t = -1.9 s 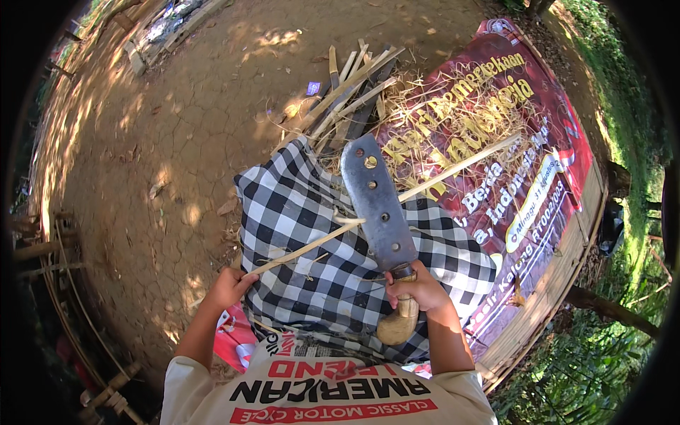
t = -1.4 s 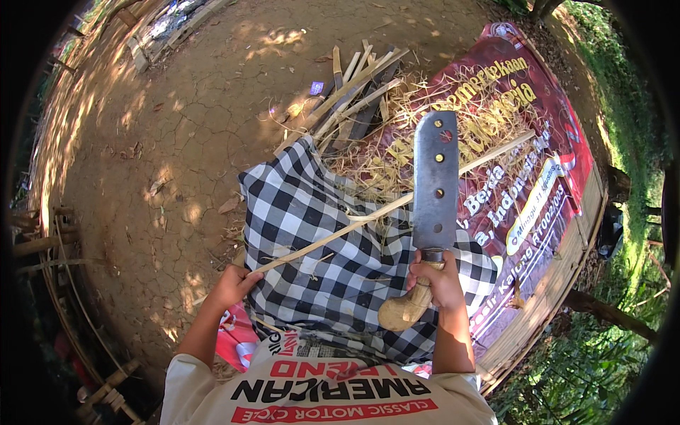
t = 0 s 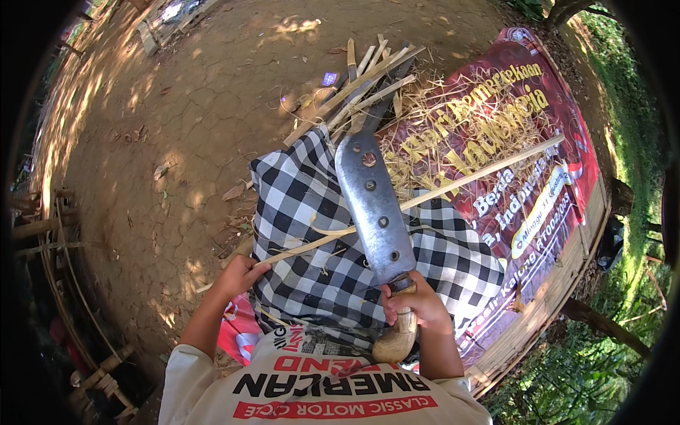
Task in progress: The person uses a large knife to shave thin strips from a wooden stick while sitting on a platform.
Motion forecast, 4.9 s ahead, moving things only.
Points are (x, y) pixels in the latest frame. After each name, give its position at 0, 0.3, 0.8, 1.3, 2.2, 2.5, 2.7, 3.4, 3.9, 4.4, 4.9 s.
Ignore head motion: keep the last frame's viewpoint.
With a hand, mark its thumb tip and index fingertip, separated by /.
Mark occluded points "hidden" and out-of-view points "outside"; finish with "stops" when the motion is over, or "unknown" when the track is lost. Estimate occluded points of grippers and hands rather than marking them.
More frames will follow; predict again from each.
large knife with holed blade and wooden handle: (380, 228) (425, 212) (373, 232) (347, 236) (365, 226) (372, 218) (358, 222) (369, 221) (420, 223) (425, 231) (439, 240)
long thin bamboo stick: (404, 206) (388, 212) (398, 204) (390, 193) (386, 185) (389, 181) (383, 184) (387, 182) (459, 182) (460, 194) (414, 234)
left hand: (267, 267)/(255, 278) (267, 267)/(254, 278) (266, 266)/(251, 277) (265, 265)/(250, 279) (272, 265)/(255, 279) (269, 264)/(251, 279) (269, 265)/(252, 278) (270, 264)/(256, 277) (335, 270)/(313, 273) (344, 272)/(326, 274) (342, 265)/(330, 266)
right hand: (389, 303)/(389, 288) (403, 278)/(406, 270) (385, 299)/(385, 290) (362, 302)/(363, 295) (374, 290)/(375, 284) (374, 285)/(376, 279) (374, 287)/(376, 282) (368, 289)/(369, 282) (401, 297)/(404, 290) (409, 303)/(412, 293) (425, 308)/(427, 300)

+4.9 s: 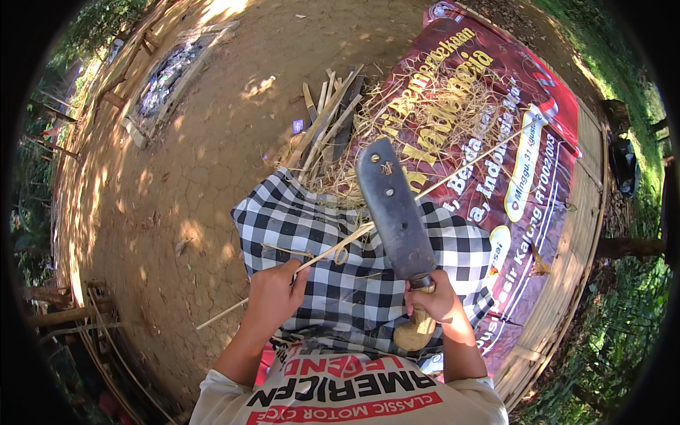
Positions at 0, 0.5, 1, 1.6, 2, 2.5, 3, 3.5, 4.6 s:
large knife with holed blade and wooden handle: (401, 226) (416, 226) (403, 226) (422, 207) (446, 178) (456, 175) (434, 179) (426, 196) (401, 219)
long thin bamboo stick: (367, 227) (374, 222) (366, 225) (390, 179) (395, 216) (411, 202) (391, 218) (390, 223) (427, 193)
left hand: (307, 269)/(299, 273) (299, 266)/(296, 258) (305, 265)/(302, 262) (311, 266)/(315, 270) (321, 271)/(323, 273) (318, 278)/(321, 284) (325, 284)/(329, 292) (330, 283)/(334, 293) (309, 282)/(311, 291)
right hand: (409, 295)/(408, 287) (413, 292)/(414, 283) (407, 293)/(406, 286) (390, 277)/(397, 273) (386, 226)/(397, 224) (399, 225)/(409, 222) (384, 238)/(395, 234) (384, 254)/(392, 253) (403, 293)/(408, 283)

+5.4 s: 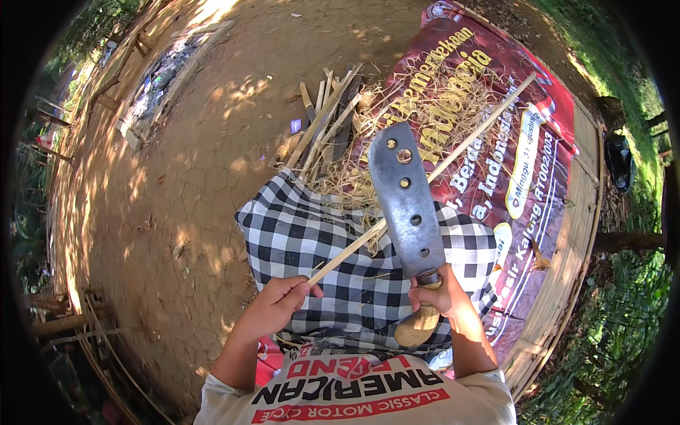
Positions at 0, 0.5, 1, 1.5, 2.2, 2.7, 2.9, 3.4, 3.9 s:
large knife with holed blade and wooden handle: (412, 220) (377, 248) (431, 210) (471, 193) (454, 170) (494, 187) (497, 184) (487, 165) (496, 158)
long thin bamboo stick: (432, 176) (417, 203) (350, 114) (380, 177) (406, 221) (427, 223) (427, 222) (426, 212) (421, 213)
left hand: (309, 287)/(318, 299) (308, 289)/(317, 299) (278, 252)/(289, 263) (292, 268)/(292, 265) (336, 264)/(335, 253) (307, 281)/(300, 252) (291, 286)/(281, 272) (300, 286)/(288, 292) (286, 295)/(275, 292)
right hand: (409, 295)/(413, 289) (403, 315)/(405, 305) (408, 280)/(413, 272) (429, 254)/(432, 251) (402, 234)/(414, 227) (428, 225)/(438, 218) (432, 222)/(442, 216) (432, 209)/(442, 208) (436, 201)/(446, 200)

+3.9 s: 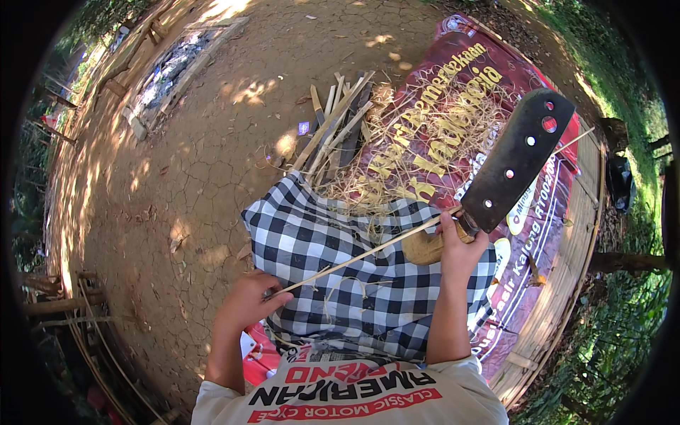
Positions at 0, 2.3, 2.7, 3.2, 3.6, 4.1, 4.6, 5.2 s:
large knife with holed blade and wooden handle: (504, 175) (409, 148) (438, 141) (385, 163) (376, 184) (352, 206) (382, 191) (380, 204)
long thin bamboo stick: (429, 223) (342, 146) (346, 149) (362, 183) (398, 170) (400, 184) (410, 174) (403, 182)
left hand: (290, 295)/(278, 292) (277, 281)/(274, 291) (275, 280)/(274, 290) (273, 278)/(267, 287) (266, 279)/(260, 287) (269, 280)/(261, 283) stops
right hand: (444, 213)/(453, 212) (427, 184)/(435, 180) (436, 185)/(442, 185) (393, 227)/(394, 219) (397, 251)/(396, 239) (379, 270)/(376, 262) (387, 258)/(387, 248) (380, 268)/(381, 258)

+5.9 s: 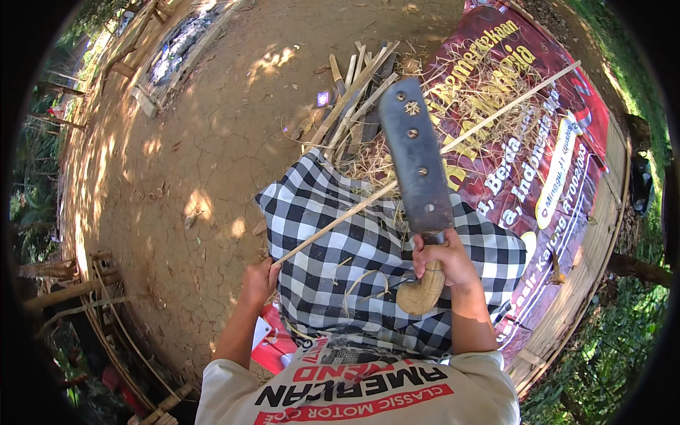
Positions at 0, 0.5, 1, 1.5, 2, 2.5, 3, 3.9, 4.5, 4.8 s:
large knife with holed blade and wooden handle: (420, 177) (413, 178) (392, 180) (426, 188) (428, 185) (425, 176) (406, 186) (397, 186) (364, 212) (415, 168)
long thin bamboo stick: (444, 150) (435, 141) (418, 156) (401, 196) (399, 193) (400, 187) (383, 190) (415, 158) (400, 177) (391, 170)
right hand: (420, 258)/(421, 245) (414, 257)/(414, 247) (403, 253)/(402, 244) (421, 251)/(424, 242) (415, 245)/(421, 247) (411, 238)/(416, 239) (405, 245)/(410, 242) (407, 243)/(411, 238) (392, 257)/(394, 251) (407, 234)/(411, 228)

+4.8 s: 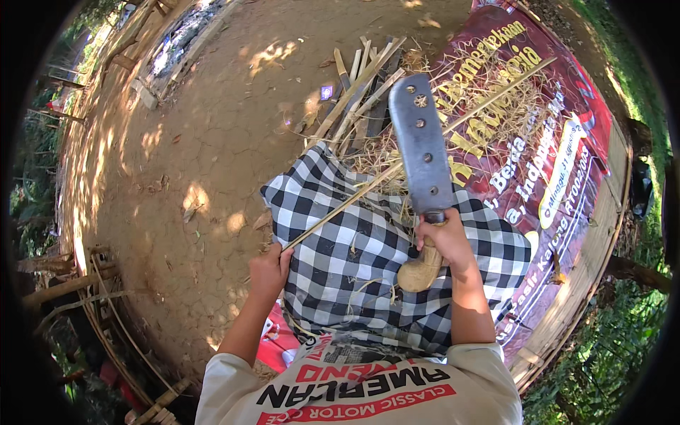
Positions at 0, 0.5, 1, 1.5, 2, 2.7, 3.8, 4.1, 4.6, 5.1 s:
large knife with holed blade and wooden handle: (425, 165) (367, 193) (356, 205) (382, 197) (481, 190) (498, 194) (492, 168) (420, 169) (397, 222) (456, 168)
long thin bamboo stick: (398, 166) (400, 160) (390, 149) (406, 132) (462, 131) (467, 134) (424, 75) (440, 93) (460, 104) (425, 171)
left hand: (290, 249)/(280, 258) (291, 249)/(280, 258) (290, 249)/(282, 257) (310, 239)/(307, 249) (347, 246)/(342, 251) (370, 249)/(364, 254) (355, 234)/(355, 254) (356, 245)/(355, 262) (357, 263)/(356, 269) (348, 280)/(345, 293)
right hand: (415, 230)/(419, 224) (390, 250)/(390, 245) (379, 262)/(381, 256) (388, 258)/(389, 249) (428, 222)/(436, 217) (443, 217)/(455, 214) (449, 214)/(456, 206) (437, 224)/(450, 216) (455, 226)/(461, 214) (480, 202)/(487, 191)

